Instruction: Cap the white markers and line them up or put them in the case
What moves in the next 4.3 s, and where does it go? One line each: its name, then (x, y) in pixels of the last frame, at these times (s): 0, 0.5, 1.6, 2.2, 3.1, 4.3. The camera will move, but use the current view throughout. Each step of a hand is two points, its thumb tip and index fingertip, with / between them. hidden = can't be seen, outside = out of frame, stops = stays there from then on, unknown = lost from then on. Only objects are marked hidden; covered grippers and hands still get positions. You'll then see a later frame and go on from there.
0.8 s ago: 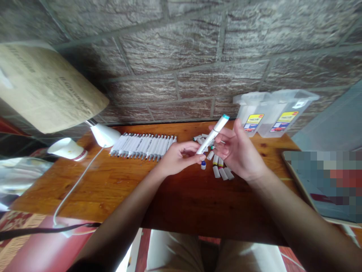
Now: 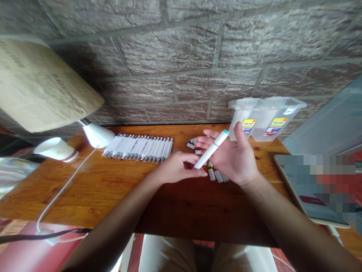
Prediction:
white marker with teal caps: (210, 150) (216, 155) (212, 155) (227, 143) (256, 114) (255, 120)
narrow clear plastic marker case: (244, 118) (244, 118) (244, 118) (244, 118) (238, 119) (182, 123)
left hand: (207, 176)/(205, 172) (213, 182)/(207, 179) (212, 171)/(207, 176) (206, 158)/(201, 168) (197, 149)/(194, 161) (193, 145)/(180, 131)
right hand: (241, 118)/(206, 134) (242, 122)/(203, 134) (209, 138)/(203, 146) (220, 128)/(215, 138) (239, 116)/(244, 113) (261, 105)/(242, 116)

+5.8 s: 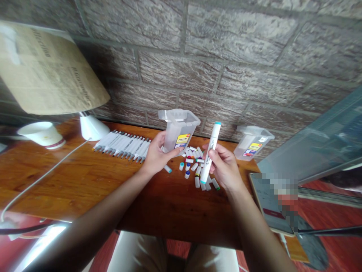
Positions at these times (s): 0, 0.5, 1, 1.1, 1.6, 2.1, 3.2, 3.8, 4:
white marker with teal caps: (210, 153) (211, 153) (243, 138) (236, 140) (213, 146) (197, 152) (199, 149) (240, 139) (239, 142)
narrow clear plastic marker case: (179, 131) (180, 131) (187, 143) (189, 144) (190, 145) (189, 145) (190, 143) (231, 133) (232, 135)
left hand: (184, 149)/(174, 136) (184, 150)/(175, 136) (186, 157)/(182, 140) (187, 158)/(182, 141) (186, 159)/(183, 142) (186, 160)/(183, 142) (188, 160)/(184, 143) (188, 157)/(185, 139) (187, 156)/(185, 140)
right hand: (207, 150)/(202, 148) (211, 147)/(200, 148) (244, 136)/(244, 128) (234, 138)/(235, 129) (215, 144)/(224, 129) (216, 146)/(214, 140) (180, 159)/(198, 143) (218, 141)/(236, 135) (220, 141)/(238, 135)

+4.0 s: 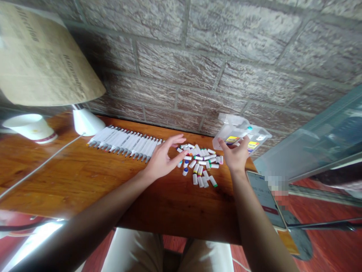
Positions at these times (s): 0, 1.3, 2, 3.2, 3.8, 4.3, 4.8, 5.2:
white marker with olive-yellow tip: hidden hidden (160, 145) (163, 151) (171, 142) (178, 142) (180, 143) (180, 148)
white cap with teal end: (167, 166) (167, 166) (167, 166) (165, 166) (182, 159) (196, 156) (192, 161) (193, 161)
left hand: (186, 153)/(184, 137) (185, 152)/(184, 138) (179, 151)/(178, 150) (165, 151)/(159, 154) (173, 139)/(167, 147) (180, 141)/(178, 139) (181, 149)/(182, 144) (183, 155)/(186, 144)
right hand: (218, 139)/(236, 134) (218, 141)/(241, 132) (203, 146)/(200, 147) (165, 172)/(164, 175) (185, 162)/(180, 159) (194, 159)/(189, 155) (191, 163)/(186, 160) (194, 163)/(187, 157)

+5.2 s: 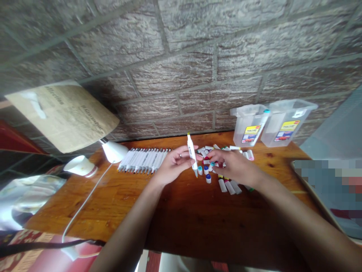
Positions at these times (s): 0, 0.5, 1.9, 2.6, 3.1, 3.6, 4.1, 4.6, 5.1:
white marker with olive-yellow tip: (192, 155) (191, 156) (198, 169) (199, 170) (200, 172) stops
left hand: (197, 162)/(200, 148) (197, 162)/(200, 152) (200, 170)/(208, 167) (203, 173)/(210, 173) (207, 181)/(207, 175) (201, 171)/(209, 162) (202, 171)/(209, 165) (204, 175)/(205, 169) (205, 181)/(201, 172)
right hand: (215, 167)/(206, 162) (213, 167)/(209, 166) (200, 164)/(188, 162) (200, 167)/(189, 165) (200, 168)/(188, 166) (202, 163)/(189, 162) (201, 163)/(190, 162) (201, 162)/(190, 162) (201, 164)/(190, 165)

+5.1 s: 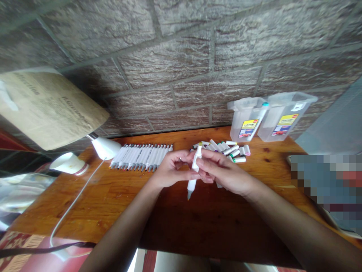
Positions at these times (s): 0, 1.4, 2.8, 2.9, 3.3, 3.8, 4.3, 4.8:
white marker with olive-yellow tip: (194, 171) (193, 171) (195, 169) (195, 167) (198, 166) (207, 154) (228, 157) (231, 156)
left hand: (200, 178)/(196, 168) (198, 170)/(199, 171) (198, 171)/(201, 168) (197, 171)/(200, 167) (200, 175)/(201, 168) (194, 151)/(197, 148) (195, 153)/(194, 151) (198, 156)/(198, 154)
right hand: (196, 160)/(185, 162) (196, 162)/(188, 164) (193, 168)/(189, 165) (192, 168)/(190, 166) (192, 170)/(198, 167) (206, 144)/(208, 150) (224, 120)/(222, 142) (222, 122)/(220, 138)

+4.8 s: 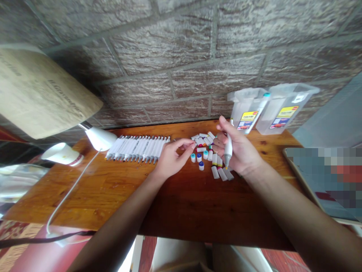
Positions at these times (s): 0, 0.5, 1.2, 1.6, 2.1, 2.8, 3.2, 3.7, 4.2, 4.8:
white marker with olive-yellow tip: (228, 147) (233, 151) (230, 154) (232, 148) (237, 135) (239, 131) (236, 130) (229, 138) (230, 138) (241, 132)
white cap with yellow end: (215, 159) (215, 159) (214, 162) (210, 153) (196, 147) (190, 143) (190, 144) stops
left hand: (196, 147)/(195, 145) (197, 149)/(199, 149) (195, 148)/(196, 149) (198, 150)/(199, 147) (202, 152)/(202, 146) (196, 146)/(196, 139) (196, 147)/(195, 140) stops
right hand: (221, 111)/(219, 128) (205, 145)/(217, 154) (212, 158)/(220, 160) (208, 148)/(213, 153) (225, 114)/(215, 129) (212, 140)/(214, 128) (206, 137)/(209, 140) (201, 144)/(202, 142) (202, 141)/(205, 144) (210, 133)/(212, 139)

